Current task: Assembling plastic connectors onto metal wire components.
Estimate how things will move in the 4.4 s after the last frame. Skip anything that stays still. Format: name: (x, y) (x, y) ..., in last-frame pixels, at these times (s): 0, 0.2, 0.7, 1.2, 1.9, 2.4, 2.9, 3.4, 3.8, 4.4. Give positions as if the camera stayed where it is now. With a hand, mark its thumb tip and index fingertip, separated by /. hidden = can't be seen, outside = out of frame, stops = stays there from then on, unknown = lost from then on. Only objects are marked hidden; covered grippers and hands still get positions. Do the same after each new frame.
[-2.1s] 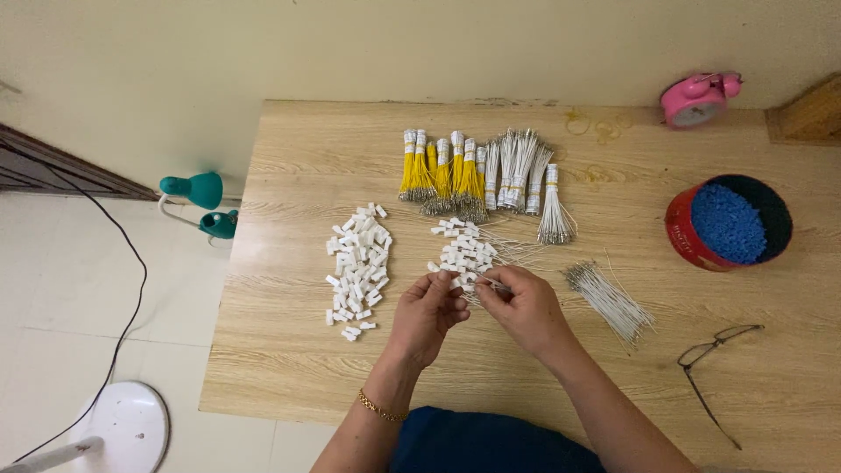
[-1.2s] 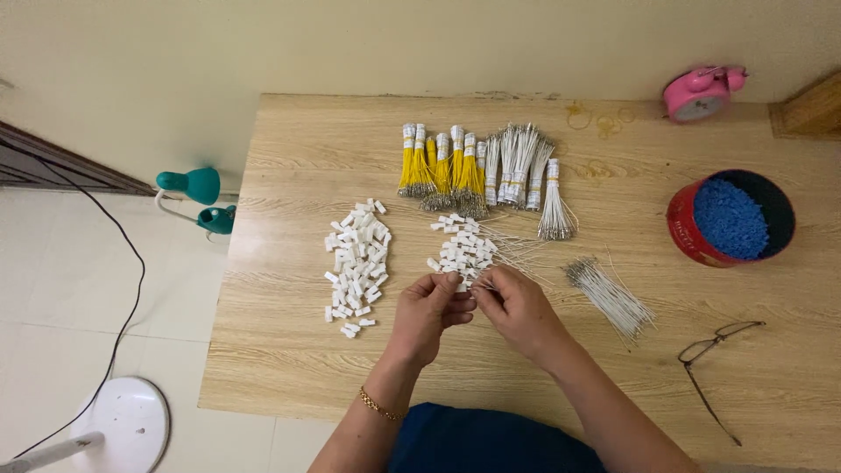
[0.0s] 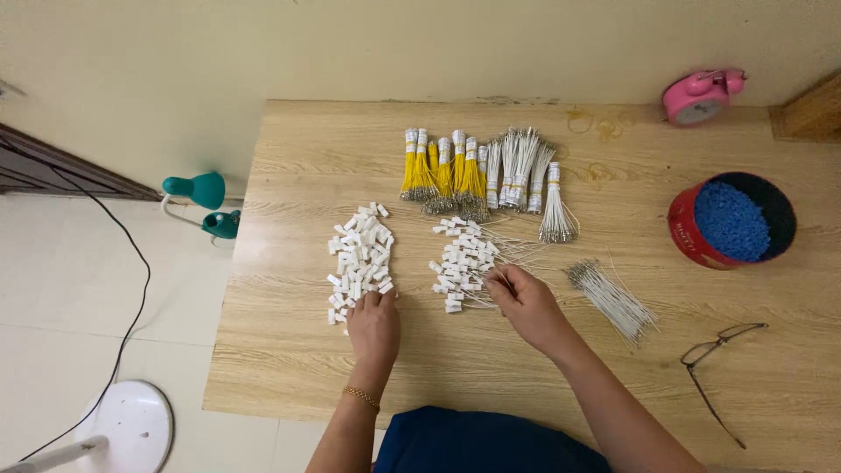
small bunch of white wires: (503, 280) (505, 282) (501, 288) (500, 286) (498, 291) (497, 285) (490, 295) (490, 283) stops
white plastic connector: hidden hidden (402, 306) (460, 286) (457, 286) (456, 284) (457, 293) hidden hidden hidden
left hand: (390, 304)/(392, 292) (390, 307)/(392, 301) (402, 309)/(399, 303) (457, 293)/(460, 279) (453, 291)/(459, 277) (456, 288)/(460, 276) (461, 294)/(467, 286) (378, 324)/(374, 317) (420, 283)/(420, 281) (457, 283)/(467, 266)
right hand: (489, 287)/(487, 283) (487, 287)/(486, 283) (482, 292)/(479, 287) (487, 291)/(486, 283) (484, 295)/(485, 286) (489, 291)/(488, 283) (473, 297)/(478, 295) (483, 288)/(478, 281) stops

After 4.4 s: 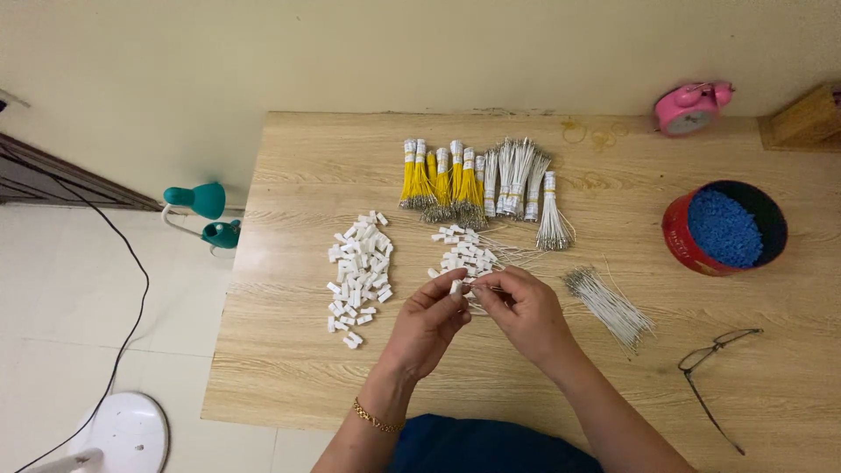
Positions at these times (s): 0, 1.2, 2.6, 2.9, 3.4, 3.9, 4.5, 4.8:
small bunch of white wires: (489, 289) (487, 293) (488, 299) (486, 299) (483, 294) (480, 288) (475, 302) hidden
white plastic connector: hidden hidden hidden hidden (451, 281) (463, 286) (464, 299) (456, 306)
left hand: (454, 291)/(464, 273) (444, 295)/(456, 288) (395, 300)/(389, 300) (425, 296)/(423, 281) (437, 280)/(440, 269) (449, 285)/(452, 278) (454, 298)/(454, 293) (444, 301)/(442, 295)
right hand: (478, 293)/(477, 286) (480, 295)/(485, 297) (471, 301)/(469, 298) (471, 303)/(469, 298) (476, 298)/(481, 292) (475, 303)/(477, 292) (472, 309)/(477, 304) (462, 309)/(468, 308)

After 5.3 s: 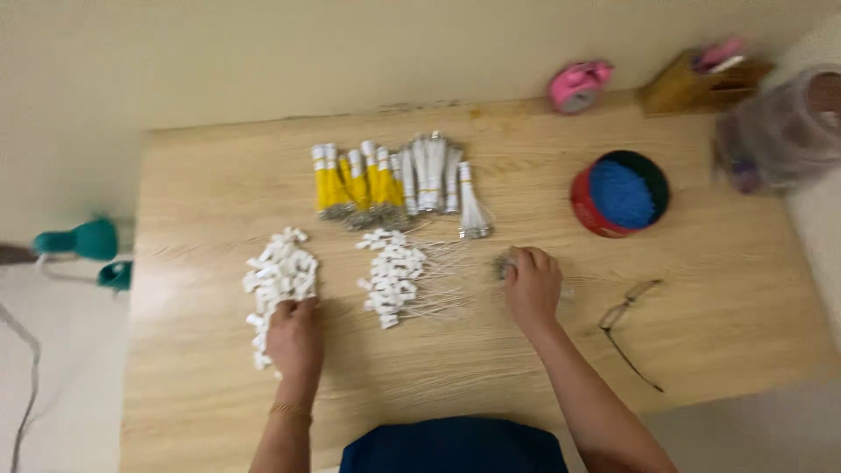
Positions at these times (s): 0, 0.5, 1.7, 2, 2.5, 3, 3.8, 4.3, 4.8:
small bunch of white wires: hidden hidden (532, 228) (459, 269) (446, 280) (442, 280) (434, 283) (432, 293) (450, 281)
white plastic connector: hidden hidden hidden hidden hidden (404, 290) (407, 288) (394, 324) (375, 346)
left hand: (312, 311)/(313, 301) (325, 301)/(320, 295) (394, 293)/(396, 284) (419, 280)/(426, 275) (412, 288)/(420, 283) (396, 286)/(405, 279) (398, 292)/(406, 286) (395, 305)/(397, 299) (318, 329)/(312, 318)
right hand: (512, 267)/(514, 250) (535, 270)/(538, 267) (523, 232)/(520, 233) (445, 277)/(452, 280) (430, 288)/(432, 289) (425, 288)/(431, 287) (423, 292)/(428, 290) (428, 297)/(426, 297) (437, 290)/(442, 294)

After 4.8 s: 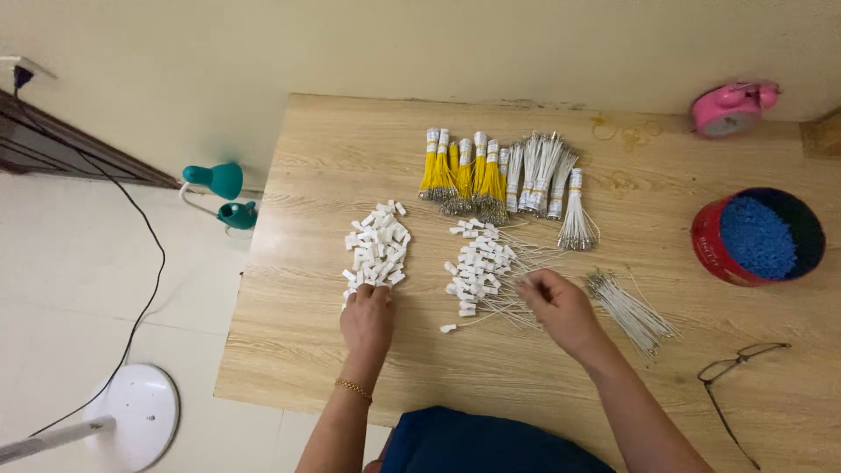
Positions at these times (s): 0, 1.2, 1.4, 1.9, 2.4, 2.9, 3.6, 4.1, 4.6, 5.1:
small bunch of white wires: (534, 284) (523, 284) (514, 288) (505, 289) (512, 282) (492, 291) (509, 282) (515, 278) (512, 287) (508, 289)
white plastic connector: hidden (379, 316) (379, 316) (379, 316) (379, 316) (379, 316) (430, 292) (474, 271) (477, 273) (479, 278)
left hand: (390, 300)/(387, 288) (474, 283)/(474, 277) (458, 273)/(464, 260) (461, 276)/(471, 263) (461, 278)/(467, 270) (470, 285)/(476, 279) (381, 311)/(376, 306) (468, 273)/(472, 258) (468, 272)/(471, 266) (474, 279)/(475, 272)
right hand: (519, 290)/(522, 295) (505, 294)/(502, 290) (503, 298)/(509, 296) (500, 298)/(509, 291) (501, 294)/(506, 287) (494, 298)/(497, 292) (500, 289)/(500, 269) (504, 288)/(502, 285) (501, 294)/(504, 289) (499, 295)/(500, 290)

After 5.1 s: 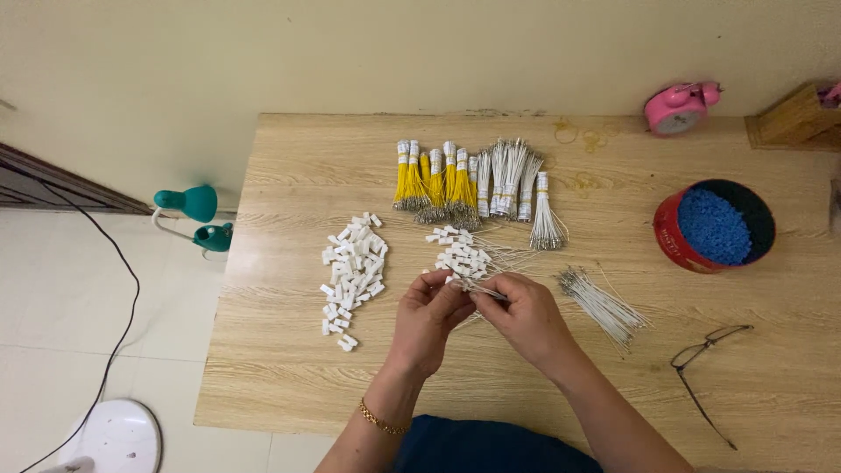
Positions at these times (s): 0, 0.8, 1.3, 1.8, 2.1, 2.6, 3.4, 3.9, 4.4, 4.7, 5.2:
left hand: (452, 283)/(453, 276) (442, 284)/(448, 280) (452, 291)/(451, 287) (432, 299)/(419, 293) (354, 337)/(327, 331) (362, 333)/(355, 327) (450, 286)/(455, 285) (459, 292)/(469, 286) (440, 286)/(451, 281) stops
right hand: (476, 297)/(478, 292) (477, 304)/(486, 289) (474, 299)/(479, 293) (465, 304)/(470, 307) (474, 292)/(472, 288) (480, 288)/(476, 285) (479, 301)/(482, 299) (477, 295)/(477, 287) (479, 298)/(479, 290) stops

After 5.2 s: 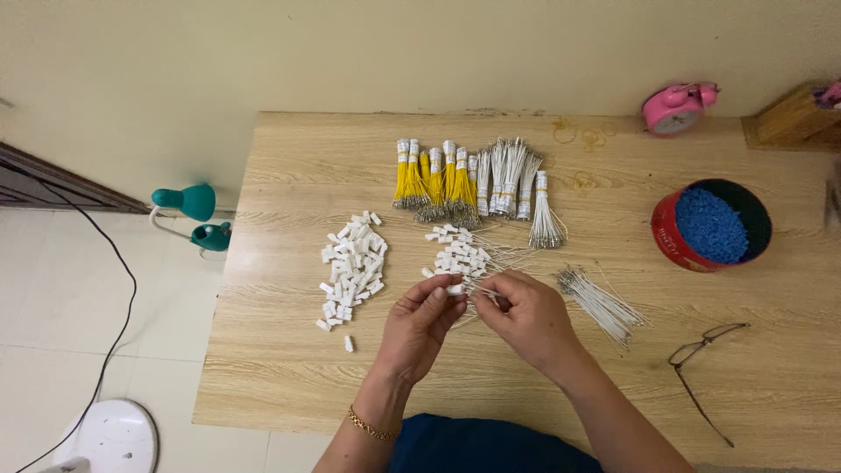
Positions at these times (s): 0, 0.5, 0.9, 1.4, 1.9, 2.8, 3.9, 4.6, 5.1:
white plastic connector: (348, 343) (348, 343) (348, 343) hidden hidden (453, 289) (447, 299) hidden hidden
left hand: (440, 292)/(449, 279) (440, 293)/(448, 279) (441, 301)/(446, 292) (352, 339)/(337, 336) (452, 289)/(457, 282) (444, 291)/(452, 278) (451, 305)/(453, 292) (333, 326)/(324, 316) (446, 295)/(443, 281)

